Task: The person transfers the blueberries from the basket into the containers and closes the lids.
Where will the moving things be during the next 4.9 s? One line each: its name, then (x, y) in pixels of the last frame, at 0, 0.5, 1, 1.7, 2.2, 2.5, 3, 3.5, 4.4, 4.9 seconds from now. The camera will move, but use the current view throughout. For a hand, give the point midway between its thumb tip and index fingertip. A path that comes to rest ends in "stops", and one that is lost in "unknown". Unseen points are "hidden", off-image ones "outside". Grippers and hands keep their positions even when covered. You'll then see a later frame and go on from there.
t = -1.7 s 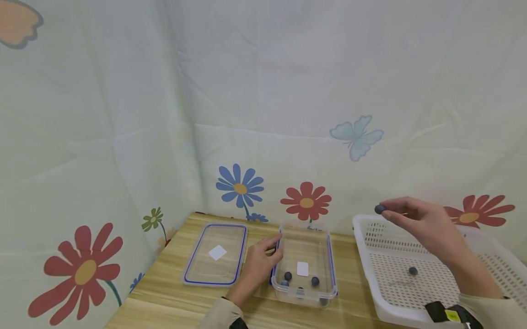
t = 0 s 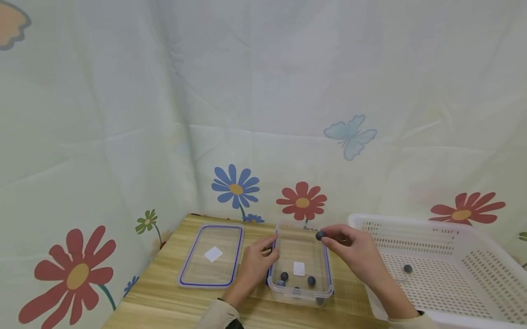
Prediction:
blueberry: (319, 236) (300, 252) (295, 264) (290, 281) stops
right hand: (314, 234) (295, 251) (289, 261) (289, 263) (297, 247) (313, 233) (348, 208) (370, 206) (389, 232) (395, 247)

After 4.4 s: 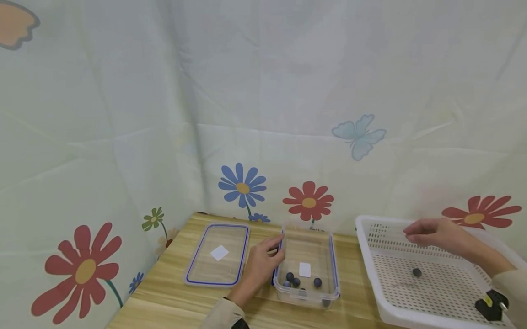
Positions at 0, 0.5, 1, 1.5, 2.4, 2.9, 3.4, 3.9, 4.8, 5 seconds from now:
blueberry: (417, 272) (417, 272) (417, 272) (416, 271) (409, 236) (395, 218) (378, 211) (366, 217) (351, 224) (340, 228)
right hand: (397, 234) (403, 250) (405, 262) (407, 266) (400, 235) (387, 217) (373, 211) (361, 217) (344, 224) (334, 229)

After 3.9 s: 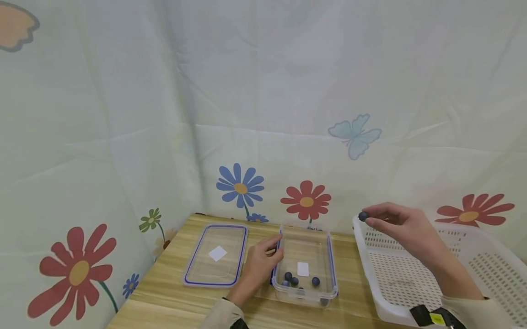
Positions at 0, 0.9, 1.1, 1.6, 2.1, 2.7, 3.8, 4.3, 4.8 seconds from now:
blueberry: (363, 216) (348, 223) (337, 228) (318, 240) (306, 250) (303, 259) (323, 287) stops
right hand: (358, 216) (342, 223) (331, 228) (312, 238) (301, 248) (297, 256) (298, 258) (299, 256) (308, 254)

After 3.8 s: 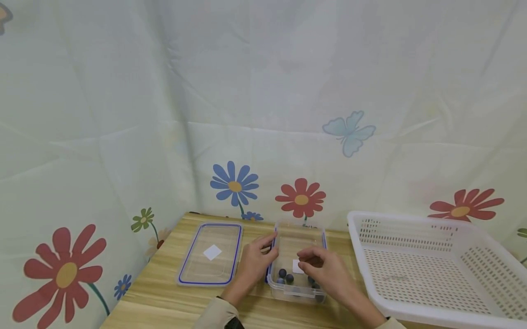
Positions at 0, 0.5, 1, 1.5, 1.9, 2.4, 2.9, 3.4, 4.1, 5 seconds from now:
clear lid with blue seal: (212, 252) (212, 252) (212, 252) (212, 252) (212, 252) (212, 252) (212, 252) (212, 252) (212, 252) (208, 242)
left hand: (272, 237) (272, 237) (272, 237) (275, 236) (263, 229) (246, 220) (205, 222) (179, 227) (185, 241) (180, 230)
right hand: (292, 257) (293, 256) (302, 253) (302, 254) (290, 248) (269, 241) (245, 237) (225, 242) (230, 253) (229, 245)

